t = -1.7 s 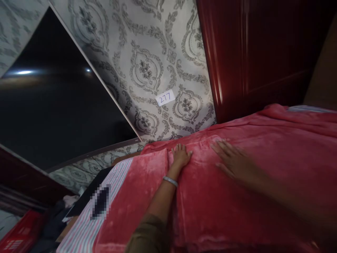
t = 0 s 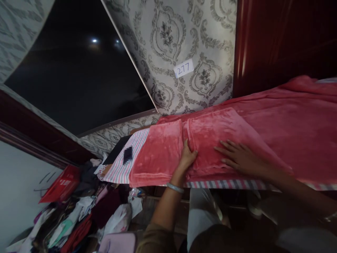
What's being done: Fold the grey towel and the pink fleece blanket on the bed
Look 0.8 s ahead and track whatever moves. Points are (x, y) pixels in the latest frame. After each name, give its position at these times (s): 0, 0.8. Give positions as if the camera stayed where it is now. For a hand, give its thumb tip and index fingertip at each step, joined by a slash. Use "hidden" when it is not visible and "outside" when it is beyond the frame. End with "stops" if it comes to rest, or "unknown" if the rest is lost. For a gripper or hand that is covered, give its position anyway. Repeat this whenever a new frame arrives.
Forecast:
left hand: (198, 152)/(188, 138) (154, 163)/(146, 155)
right hand: (219, 160)/(213, 149) (217, 170)/(211, 159)

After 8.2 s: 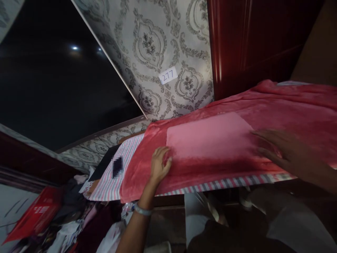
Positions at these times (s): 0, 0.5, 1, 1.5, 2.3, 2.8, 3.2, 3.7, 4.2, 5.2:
left hand: (173, 158)/(172, 150) (201, 151)/(188, 138) (202, 152)/(189, 139) (194, 145)/(183, 135) (198, 154)/(184, 142) (193, 151)/(182, 142) (195, 129)/(190, 124) (193, 132)/(186, 127) (195, 135)/(187, 127) (208, 159)/(201, 145)
right hand: (256, 151)/(248, 134) (206, 147)/(202, 136) (206, 148)/(203, 137) (197, 138)/(192, 133) (198, 129)/(195, 125) (223, 125)/(222, 118) (202, 140)/(199, 130) (202, 147)/(199, 136) (211, 129)/(209, 121) (213, 157)/(208, 144)

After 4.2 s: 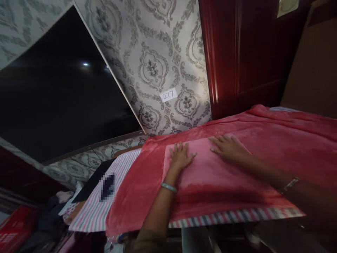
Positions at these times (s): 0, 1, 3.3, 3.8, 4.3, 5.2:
folded pink fleece blanket: (211, 169) (211, 169) (213, 167) (204, 177) (201, 177) (201, 177)
left hand: (195, 155)/(187, 146) (210, 186)/(201, 167) (171, 165)/(164, 156) (158, 185)/(152, 173) (166, 156)/(161, 148) (178, 160)/(171, 155)
right hand: (212, 150)/(209, 141) (215, 182)/(209, 166) (246, 158)/(246, 149) (237, 165)/(235, 150) (206, 149)/(203, 138) (196, 153)/(196, 146)

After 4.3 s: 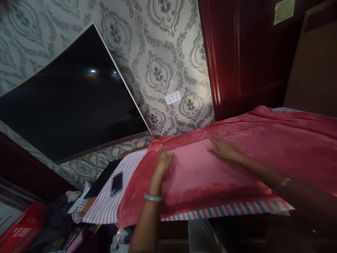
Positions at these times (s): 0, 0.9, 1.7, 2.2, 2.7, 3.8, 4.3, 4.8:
left hand: (171, 153)/(166, 146) (183, 158)/(176, 153) (178, 162)/(174, 155) (167, 179)/(162, 170) (168, 176)/(161, 168) (196, 184)/(191, 173) (184, 192)/(178, 177) (183, 194)/(177, 179)
right hand: (209, 147)/(207, 136) (200, 151)/(200, 145) (216, 151)/(215, 143) (237, 159)/(234, 152) (230, 160)/(225, 149) (208, 173)/(202, 164) (183, 172)/(175, 165) (187, 158)/(184, 153)

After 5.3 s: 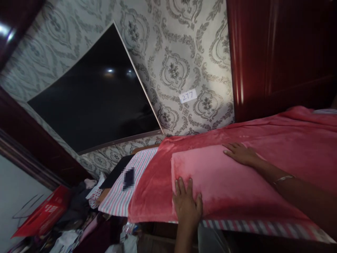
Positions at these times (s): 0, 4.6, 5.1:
folded pink fleece blanket: (221, 180) (216, 178) (228, 171)
left hand: (196, 195)/(190, 180) (176, 170)/(169, 163) (185, 161)/(181, 156)
right hand: (222, 150)/(221, 145) (267, 163)/(255, 152) (291, 167)/(283, 150)

